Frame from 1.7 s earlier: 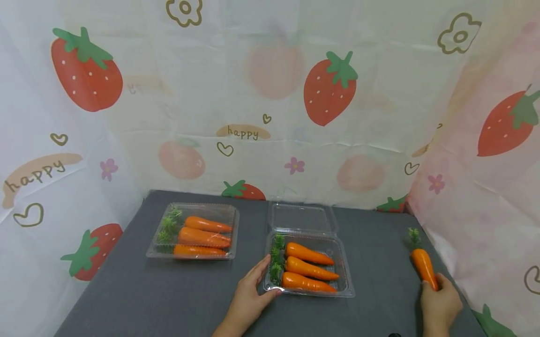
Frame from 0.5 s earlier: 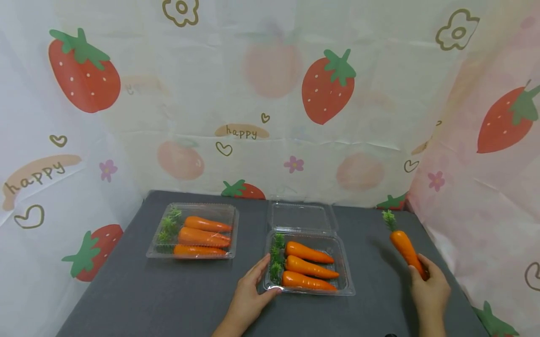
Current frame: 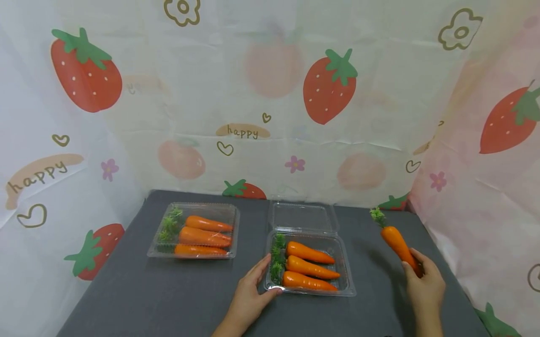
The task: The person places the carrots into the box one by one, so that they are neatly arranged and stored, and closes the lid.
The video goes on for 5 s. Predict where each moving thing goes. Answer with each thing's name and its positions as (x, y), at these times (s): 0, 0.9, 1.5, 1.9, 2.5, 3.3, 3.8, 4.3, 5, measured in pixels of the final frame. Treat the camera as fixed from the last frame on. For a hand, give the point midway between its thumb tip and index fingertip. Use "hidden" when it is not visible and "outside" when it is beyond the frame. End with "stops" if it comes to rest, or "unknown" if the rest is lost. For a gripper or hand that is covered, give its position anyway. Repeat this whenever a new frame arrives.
orange toy carrot with green leaves: (396, 242) (360, 235) (339, 239) (325, 245) (311, 251) (303, 251) stops
right hand: (395, 249) (363, 240) (343, 242) (332, 246) (321, 249) (313, 250) (310, 252) (311, 252) (316, 250)

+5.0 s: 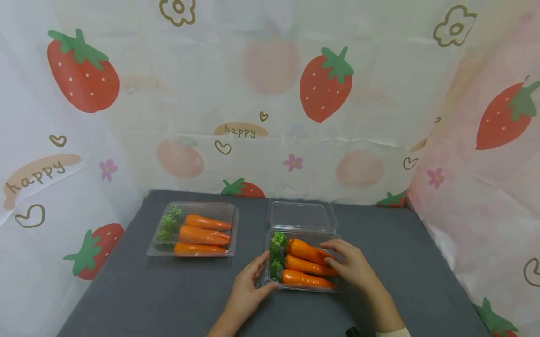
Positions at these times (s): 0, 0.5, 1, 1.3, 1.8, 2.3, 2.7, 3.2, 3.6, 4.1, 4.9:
orange toy carrot with green leaves: (304, 250) (309, 260) stops
left hand: (272, 260) (265, 251) (264, 227) (263, 220) (264, 219) (265, 219) (265, 221) (266, 221) (266, 220) (268, 223) (270, 225)
right hand: (315, 248) (328, 244) (335, 230) (337, 221) (333, 222) (330, 224) (331, 225) (334, 226) (334, 226) (334, 228) (337, 233)

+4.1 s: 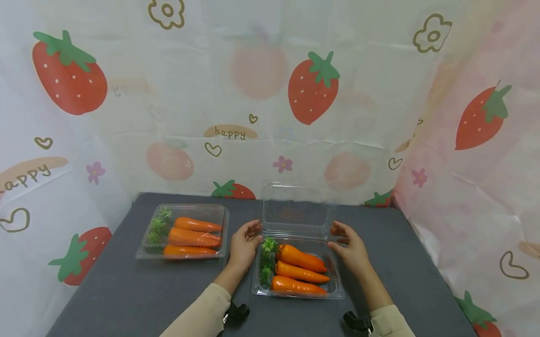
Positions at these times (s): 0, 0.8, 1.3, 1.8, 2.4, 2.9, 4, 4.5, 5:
clear plastic clamshell box: (297, 250) (298, 254) (301, 263) (300, 267) (299, 266) (296, 260) (295, 253) stops
left hand: (259, 223) (261, 225) (260, 231) (256, 228) (257, 236) (256, 234) (255, 242) (254, 248) (255, 252)
right hand: (323, 227) (327, 232) (328, 240) (339, 240) (339, 242) (332, 239) (329, 246) (325, 251) (324, 255)

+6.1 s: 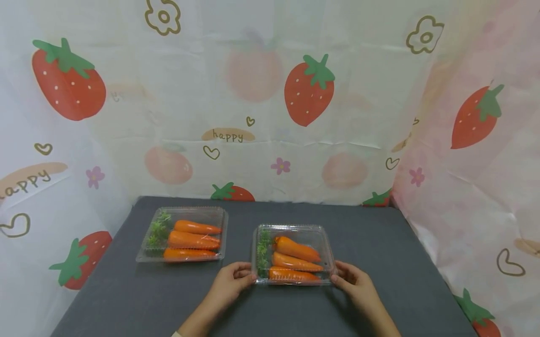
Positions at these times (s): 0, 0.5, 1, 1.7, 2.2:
orange toy carrot with green leaves: (291, 247) (291, 247) (291, 247) (290, 239) (291, 233)
clear plastic clamshell box: (293, 255) (293, 255) (293, 254) (292, 246) (292, 239)
left hand: (253, 265) (255, 270) (257, 269) (257, 260) (256, 250)
right hand: (324, 261) (323, 265) (322, 266) (322, 258) (323, 250)

